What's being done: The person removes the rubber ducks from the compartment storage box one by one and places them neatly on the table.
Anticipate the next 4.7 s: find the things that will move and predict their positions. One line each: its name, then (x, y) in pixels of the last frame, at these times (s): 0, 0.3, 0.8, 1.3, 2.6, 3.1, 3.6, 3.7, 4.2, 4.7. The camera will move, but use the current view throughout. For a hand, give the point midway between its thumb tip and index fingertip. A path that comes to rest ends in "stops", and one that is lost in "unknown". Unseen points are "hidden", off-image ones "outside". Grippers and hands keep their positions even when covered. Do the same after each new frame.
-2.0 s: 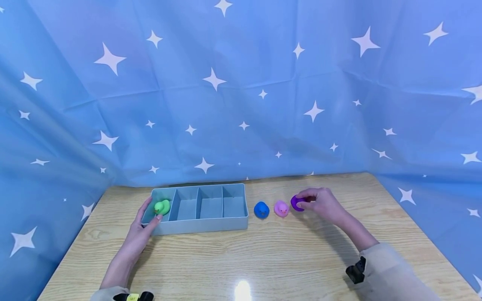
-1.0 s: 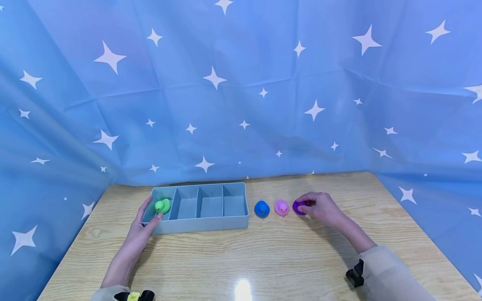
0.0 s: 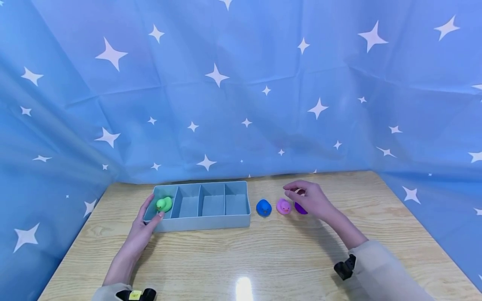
right hand: (291, 192) (283, 193) (274, 191) (266, 189) (239, 195) (242, 196) stops

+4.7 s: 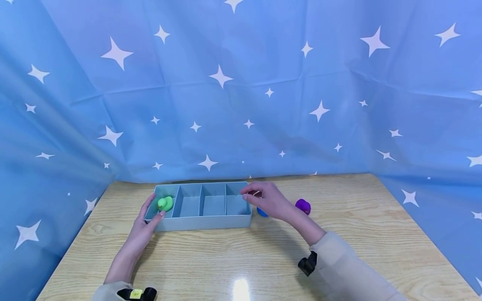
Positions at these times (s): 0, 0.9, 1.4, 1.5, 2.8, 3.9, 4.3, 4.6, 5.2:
green rubber duck: (166, 203) (166, 203) (166, 203) (166, 203) (166, 203) (162, 204) (162, 204) (163, 199) (193, 196)
right hand: (247, 195) (229, 193) (210, 195) (202, 196) (164, 197) (164, 205) (165, 206) (166, 199) (198, 194)

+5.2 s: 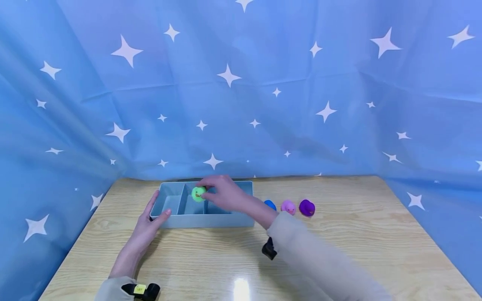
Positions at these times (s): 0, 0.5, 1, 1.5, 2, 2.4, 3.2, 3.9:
green rubber duck: (199, 194) (236, 188) (258, 188) (273, 189) (286, 190) (298, 192) (321, 196) (328, 203)
right hand: (204, 192) (241, 188) (264, 188) (280, 189) (294, 190) (308, 192) (330, 196) (337, 203)

